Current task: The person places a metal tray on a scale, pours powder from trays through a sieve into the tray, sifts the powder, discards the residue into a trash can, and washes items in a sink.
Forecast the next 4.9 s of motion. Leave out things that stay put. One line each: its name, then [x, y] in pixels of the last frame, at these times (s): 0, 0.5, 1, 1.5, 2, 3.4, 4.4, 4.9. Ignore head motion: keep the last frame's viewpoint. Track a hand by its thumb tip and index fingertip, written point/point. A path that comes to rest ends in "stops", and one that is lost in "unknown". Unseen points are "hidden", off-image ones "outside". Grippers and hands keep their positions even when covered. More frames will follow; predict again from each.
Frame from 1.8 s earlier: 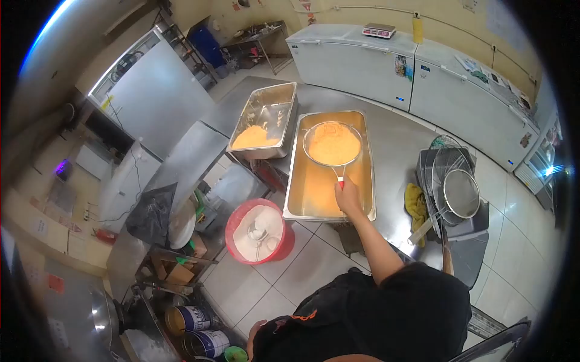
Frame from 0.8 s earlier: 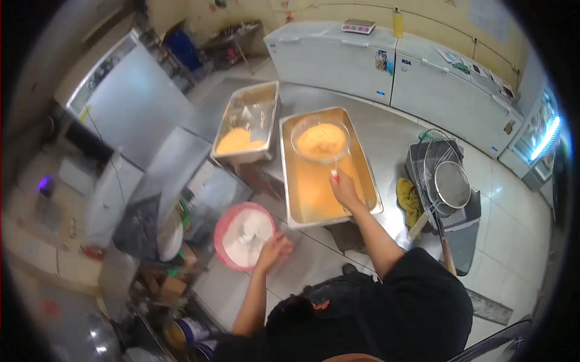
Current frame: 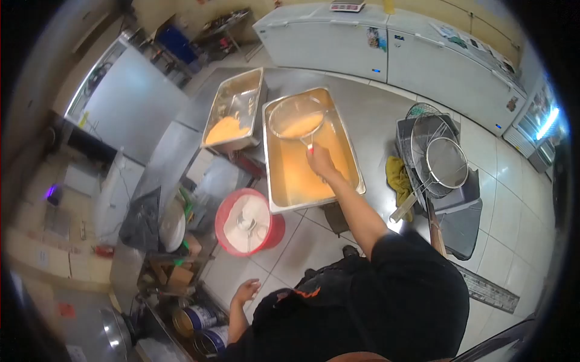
round mesh sieve with red handle: [297, 119] [297, 129] [290, 128] [213, 210] [139, 223] [131, 183] [127, 179] [131, 184]
metal tray of sifted orange powder: [311, 151] [311, 151] [297, 160] [234, 240] [159, 227] [145, 189] stops
left hand: [258, 286]/[258, 282] [266, 250]/[266, 248] [276, 200]/[273, 190] [225, 285]/[222, 277] [159, 255]/[158, 252] [144, 270]/[150, 274] [125, 201]/[122, 201] [129, 249]/[132, 249]
right hand: [309, 161]/[313, 157] [311, 162]/[316, 155] [312, 166]/[314, 161] [245, 237]/[245, 231] [155, 239]/[160, 235] [136, 193]/[138, 191] stops

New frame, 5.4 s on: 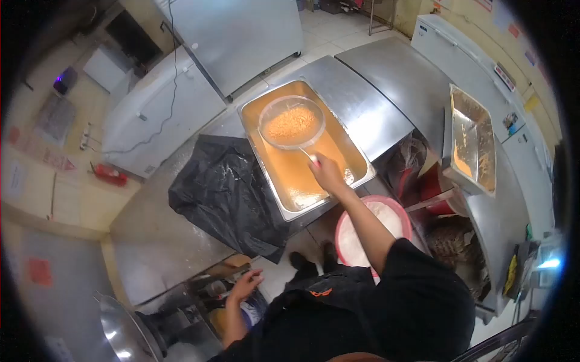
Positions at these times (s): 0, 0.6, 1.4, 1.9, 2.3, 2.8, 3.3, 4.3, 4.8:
round mesh sieve with red handle: [292, 123] [350, 167] outside hidden hidden hidden hidden [521, 302] [514, 308]
left hand: [261, 278]/[260, 271] [282, 290]/[282, 285] [433, 324]/[438, 316] [467, 339]/[467, 334] [482, 342]/[481, 340] outside/[454, 361] [473, 359]/[470, 358] [490, 355]/[486, 354] outside
right hand: [314, 169]/[317, 161] [367, 239]/[368, 226] outside outside unknown

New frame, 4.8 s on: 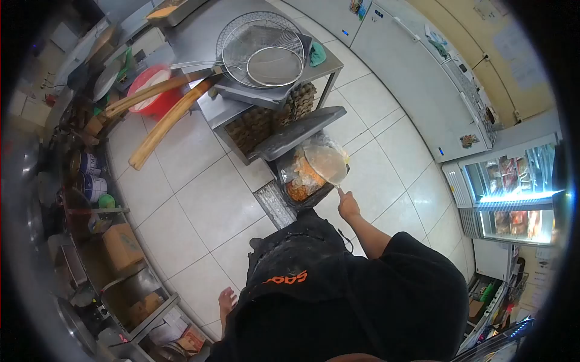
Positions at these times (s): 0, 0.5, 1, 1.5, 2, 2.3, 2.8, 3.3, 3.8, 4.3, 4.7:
round mesh sieve with red handle: [325, 164] [313, 170] [176, 209] [135, 168] [164, 122] [118, 88] [93, 42] [104, 40] [104, 45] stops
left hand: [228, 287]/[230, 285] [208, 295]/[209, 294] [180, 282]/[180, 279] [132, 238]/[135, 239] [110, 222]/[114, 225] [75, 176]/[77, 177] [74, 98]/[74, 101] [86, 55]/[88, 54] [85, 55]/[84, 54] [141, 6]/[145, 8] [143, 11]/[143, 12]
right hand: [344, 202]/[341, 190] [322, 211]/[320, 196] [192, 227]/[189, 222] [124, 170]/[127, 175] [149, 129]/[151, 128] [103, 101]/[105, 99] [82, 55]/[85, 52] [91, 51]/[97, 46] [144, 7]/[149, 5] [170, 8]/[176, 4] [152, 11]/[154, 10]

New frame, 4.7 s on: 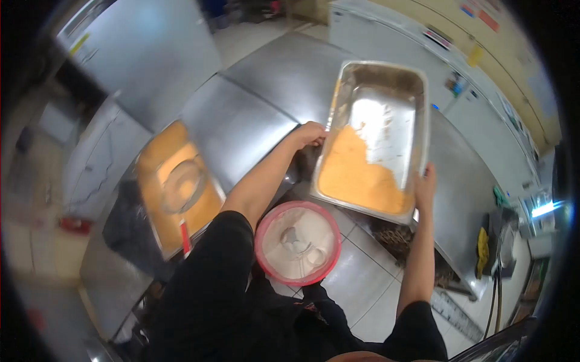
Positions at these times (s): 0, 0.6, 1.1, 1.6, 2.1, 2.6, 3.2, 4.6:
metal tray with clumpy orange powder: [373, 140] [177, 101] [137, 124] [128, 122] [125, 123] [121, 123] [150, 98] [249, 113]
left hand: [329, 131]/[327, 134] [126, 137]/[123, 130] [136, 160]/[132, 159] [135, 164]/[132, 163] [133, 162]/[131, 162] [131, 162]/[127, 159] [138, 143]/[141, 140] [115, 200]/[113, 194]
right hand: [416, 171]/[421, 169] [159, 116]/[158, 113] [134, 160]/[124, 155] [126, 168]/[117, 165] [126, 172]/[117, 167] [125, 172]/[115, 168] [150, 126]/[147, 119] [165, 227]/[182, 213]

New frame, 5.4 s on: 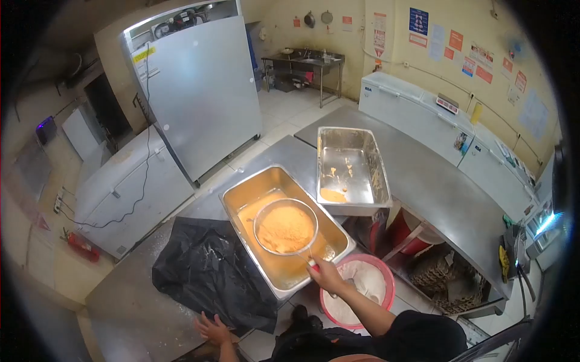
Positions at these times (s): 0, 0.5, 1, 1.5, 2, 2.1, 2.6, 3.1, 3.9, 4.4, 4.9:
round mesh sieve with red handle: [285, 227] [278, 217] [273, 215] [278, 217] [279, 222] [269, 210] [277, 215] [282, 223] [277, 216] [271, 206] [271, 206]
left hand: [215, 316]/[201, 314] [204, 310]/[193, 315] [204, 309]/[193, 314] [204, 308]/[192, 314] stops
right hand: [311, 269]/[314, 257] [303, 255]/[305, 248] [295, 248]/[297, 241] [298, 249]/[299, 240] [299, 248]/[300, 238] [293, 244]/[295, 235] [296, 247]/[299, 239] [302, 250]/[303, 242] [298, 250]/[300, 241] [296, 247]/[298, 238] [292, 243]/[294, 235]

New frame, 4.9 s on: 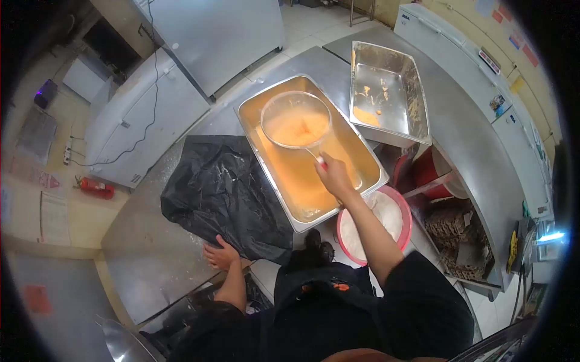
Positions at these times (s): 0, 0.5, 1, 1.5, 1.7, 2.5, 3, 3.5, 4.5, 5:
round mesh sieve with red handle: [295, 120] [305, 140] [298, 127] [296, 122] [309, 137] [300, 131] [296, 120] [309, 143] [293, 115] [313, 146]
left hand: [219, 236]/[204, 244] [217, 236]/[203, 245] [217, 236]/[203, 246] [229, 152]/[214, 147] [252, 103]/[236, 95] [209, 154]/[204, 148] [215, 246]/[209, 237] [227, 262]/[221, 254] [228, 178]/[225, 169] [225, 177]/[220, 162]
right hand: [320, 168]/[322, 158] [325, 173]/[329, 163] [323, 174]/[326, 165] [328, 173]/[333, 162] [334, 180]/[338, 168] [322, 177]/[326, 167] [324, 171]/[326, 163] [331, 180]/[332, 171] [319, 165]/[322, 155] [329, 189]/[333, 175]

